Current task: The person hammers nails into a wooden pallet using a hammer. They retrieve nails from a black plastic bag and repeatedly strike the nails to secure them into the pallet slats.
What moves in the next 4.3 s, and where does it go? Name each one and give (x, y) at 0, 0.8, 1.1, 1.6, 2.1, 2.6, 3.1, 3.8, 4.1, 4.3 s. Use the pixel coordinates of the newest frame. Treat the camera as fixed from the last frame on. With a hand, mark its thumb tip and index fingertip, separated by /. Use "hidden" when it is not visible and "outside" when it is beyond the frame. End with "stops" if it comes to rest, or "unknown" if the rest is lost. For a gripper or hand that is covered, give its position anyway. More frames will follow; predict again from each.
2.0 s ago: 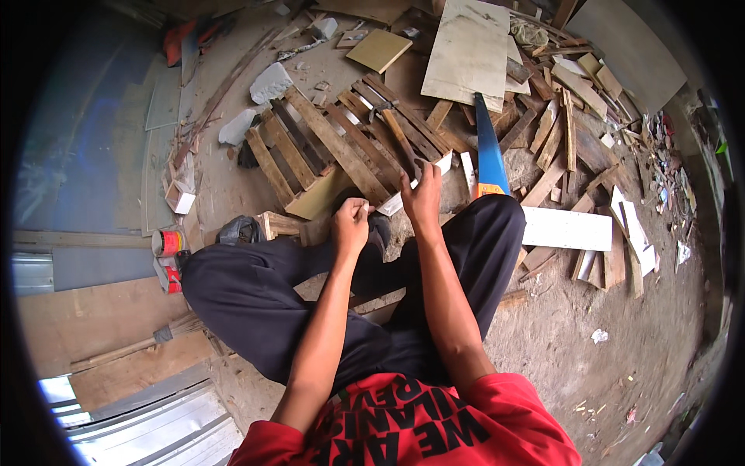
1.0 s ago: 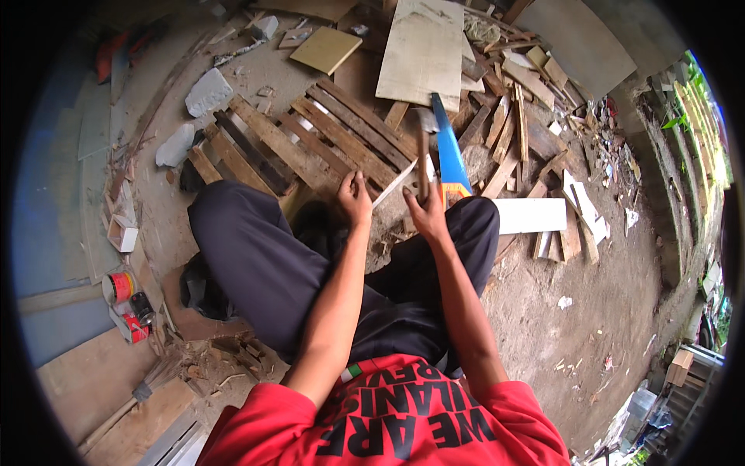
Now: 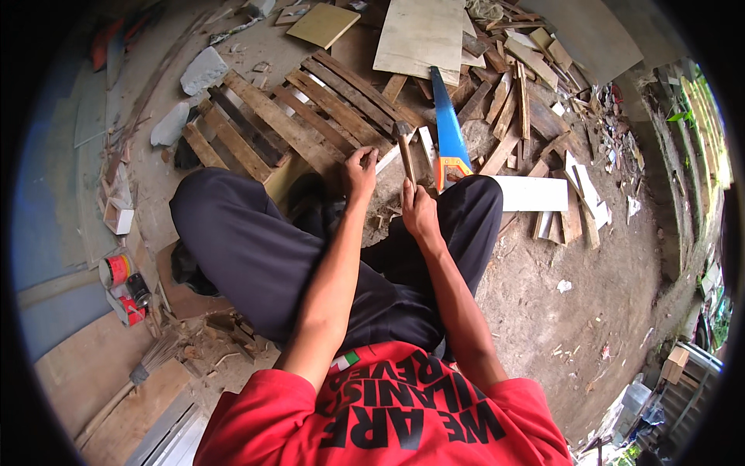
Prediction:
claw hammer with wooden handle: (407, 163) (429, 161) (462, 167) (419, 155) (454, 133) (425, 192) stops
left hand: (375, 149)/(373, 149) (381, 155)/(379, 153) (376, 144)/(373, 145) (379, 142)/(376, 143) (378, 143)/(377, 144) (387, 142)/(384, 141) (389, 145)/(386, 141) (388, 134)/(382, 132) stops
right hand: (406, 182)/(410, 195) (436, 182)/(431, 197) (453, 187)/(439, 207) (414, 179)/(413, 192) (429, 163)/(423, 169) (424, 211)/(412, 231) (422, 207)/(411, 228) stops

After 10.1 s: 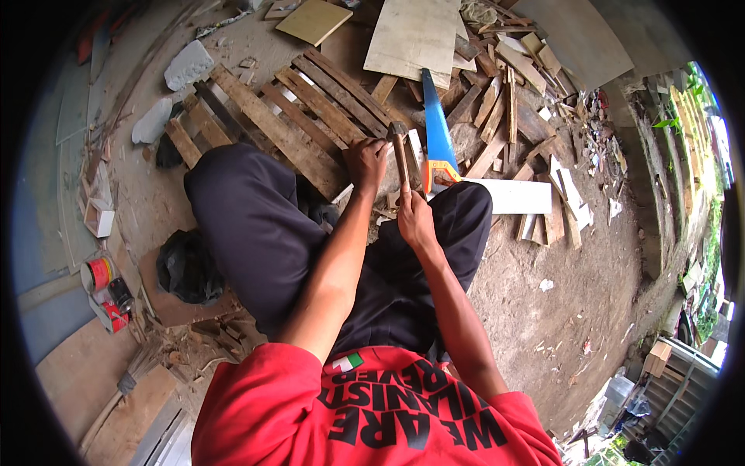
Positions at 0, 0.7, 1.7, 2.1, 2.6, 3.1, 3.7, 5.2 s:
left hand: (388, 143)/(383, 141) (387, 144)/(383, 142) (385, 159)/(376, 133) (376, 161)/(379, 135) stops

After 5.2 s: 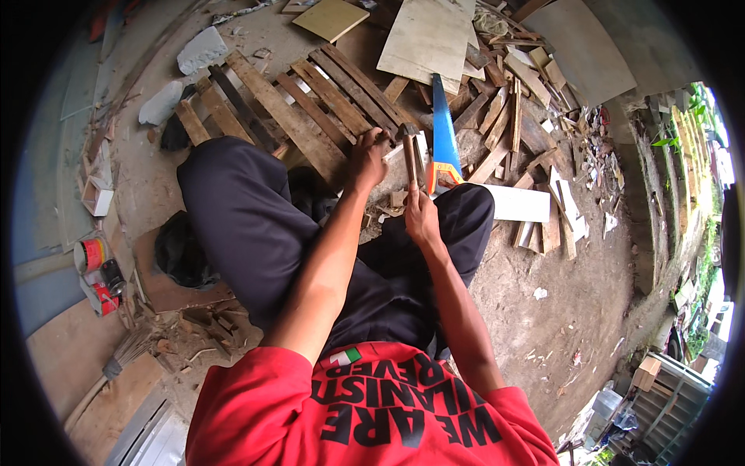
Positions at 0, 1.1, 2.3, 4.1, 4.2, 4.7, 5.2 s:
claw hammer with wooden handle: (411, 163) (409, 164) (408, 163) (413, 167) (407, 171) (415, 161) (422, 176)
left hand: (382, 159)/(387, 134) (380, 159)/(386, 133) (382, 158)/(387, 134) (380, 164)/(386, 139) (380, 161)/(386, 137) (381, 159)/(385, 133) (370, 181)/(368, 152)

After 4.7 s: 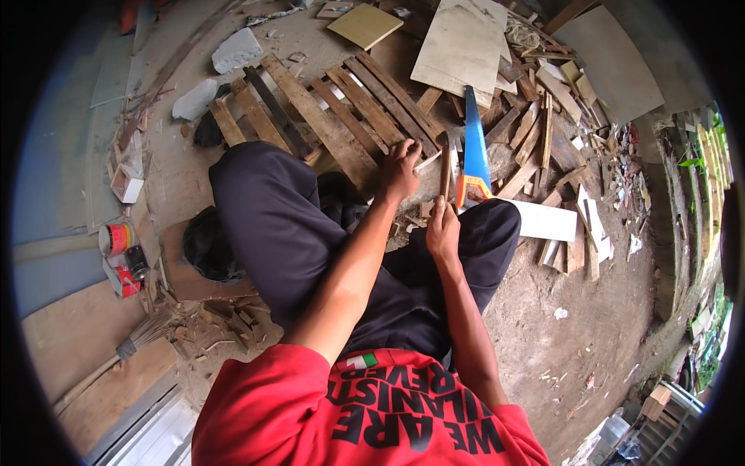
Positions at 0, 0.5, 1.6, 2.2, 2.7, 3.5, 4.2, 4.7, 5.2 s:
claw hammer with wooden handle: (446, 174) (452, 189) (450, 185) (380, 186) (353, 168) (413, 166) (366, 171) (301, 184) (294, 147)
left hand: (413, 170)/(417, 143) (401, 190)/(400, 162) (323, 140)/(294, 130) (298, 156)/(287, 140) (305, 168)/(297, 153) (371, 183)/(349, 183) (274, 188)/(264, 202) (212, 244)/(213, 239) (208, 228)/(206, 218)
right hand: (440, 197)/(432, 214) (436, 199)/(434, 219) (436, 194)/(433, 213) (382, 214)/(387, 223) (360, 191)/(367, 199) (409, 192)/(417, 196) (376, 193)/(381, 201) (315, 208)/(327, 199) (312, 170)/(310, 152)

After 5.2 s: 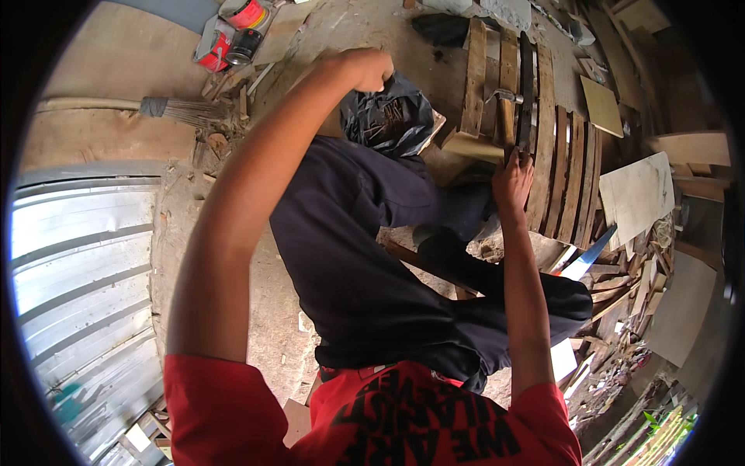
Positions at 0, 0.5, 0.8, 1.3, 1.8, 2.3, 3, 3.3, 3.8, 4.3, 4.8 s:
black plastic bag of nails: (387, 116) (380, 115) (382, 117) (382, 117) (385, 115) (345, 91) stops
small metal nail: hidden hidden hidden hidden (401, 114) (428, 103) (649, 108) (687, 109) (637, 117) (636, 106) hidden
left hand: (382, 94)/(386, 86) (382, 99)/(387, 77) (375, 86)/(388, 78) (376, 83)/(385, 79) (380, 83)/(388, 75) (418, 76)/(425, 70) (582, 105)/(574, 92) (701, 151)/(675, 145) (624, 153)/(623, 143) (638, 110)/(626, 101) (556, 79)/(553, 74)
right hand: (501, 157)/(514, 146) (390, 129)/(395, 111) (390, 133)/(391, 114) (398, 122)/(400, 116) (408, 108)/(415, 110) (433, 96)/(431, 108) (686, 101)/(651, 103) unknown

